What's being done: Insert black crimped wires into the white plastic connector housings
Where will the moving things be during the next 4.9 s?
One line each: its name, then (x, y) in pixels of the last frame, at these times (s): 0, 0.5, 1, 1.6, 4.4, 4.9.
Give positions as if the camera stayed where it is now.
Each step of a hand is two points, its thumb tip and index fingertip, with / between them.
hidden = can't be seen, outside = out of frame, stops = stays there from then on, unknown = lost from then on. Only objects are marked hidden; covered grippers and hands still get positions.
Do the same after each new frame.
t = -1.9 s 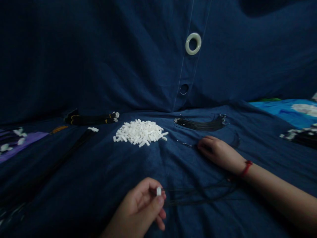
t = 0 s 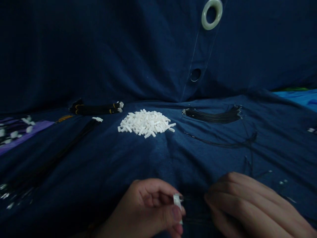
white plastic connector housing: (177, 205) (180, 205) (176, 201) (175, 201) (169, 188) (170, 189)
left hand: (193, 210)/(184, 204) (187, 217)/(182, 216) (183, 205)/(181, 199) (185, 203)/(180, 195) (174, 184)/(173, 178) (177, 184)/(175, 177)

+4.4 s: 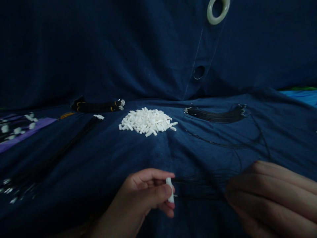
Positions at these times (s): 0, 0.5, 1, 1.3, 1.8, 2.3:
white plastic connector housing: (170, 189) (170, 190) (174, 197) (175, 199) (176, 201) (175, 198)
black crimped wire: hidden hidden (198, 200) (199, 197) (193, 198) (186, 204)
left hand: (175, 185)/(174, 179) (178, 185)/(176, 178) (183, 194)/(179, 187) (184, 198)/(179, 189) (190, 204)/(180, 189) (186, 198)/(179, 186)

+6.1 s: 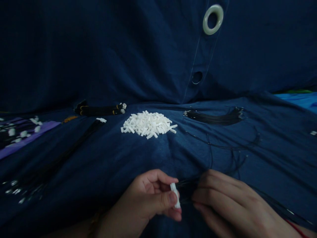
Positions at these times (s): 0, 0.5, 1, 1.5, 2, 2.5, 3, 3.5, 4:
white plastic connector housing: (175, 196) (177, 199) (177, 203) (176, 198) (173, 189) (176, 195) (178, 198) (176, 195) (168, 185)
black crimped wire: hidden hidden hidden (214, 142) (227, 176) (195, 205) (192, 207) hidden hidden
left hand: (186, 187)/(180, 176) (187, 199)/(179, 188) (185, 200)/(180, 191) (192, 191)/(184, 177) (182, 187)/(177, 181) (188, 191)/(180, 185) (188, 196)/(180, 188) (187, 197)/(180, 187) (169, 190)/(175, 187)
right hand: (207, 201)/(196, 207) (200, 202)/(191, 193) (239, 164)/(235, 167) (217, 143)/(217, 144) (235, 171)/(233, 173) (211, 204)/(205, 210) (210, 204)/(199, 215) unknown

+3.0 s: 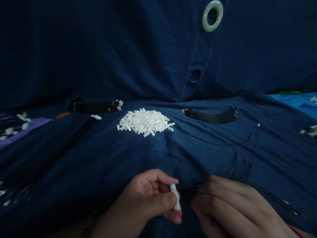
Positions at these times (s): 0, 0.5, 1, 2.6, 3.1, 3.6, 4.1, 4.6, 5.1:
white plastic connector housing: (175, 197) (174, 194) (166, 183) hidden hidden hidden hidden hidden hidden
left hand: (186, 195)/(178, 186) (185, 195)/(177, 186) (166, 188)/(173, 186) (73, 129)/(66, 139) unknown

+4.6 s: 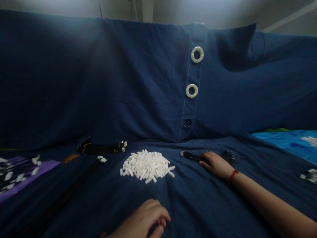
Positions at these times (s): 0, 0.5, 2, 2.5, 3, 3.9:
loose bunch of black crimped wires: (204, 159) (206, 158) (256, 138) (291, 147) (274, 163) (234, 202)
left hand: (155, 228)/(170, 227) (157, 230)/(170, 229) (161, 227)/(172, 232) (162, 227)/(173, 232) (161, 227)/(172, 232) (161, 218)/(170, 225)
right hand: (200, 161)/(201, 158) (200, 159)/(201, 157) (245, 128)/(241, 130) (295, 120)/(271, 120) unknown

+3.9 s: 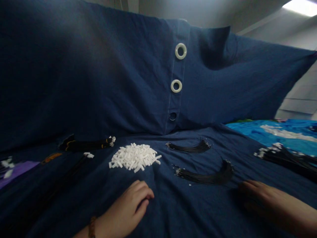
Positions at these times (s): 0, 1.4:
left hand: (147, 199)/(155, 202) (134, 179)/(140, 180)

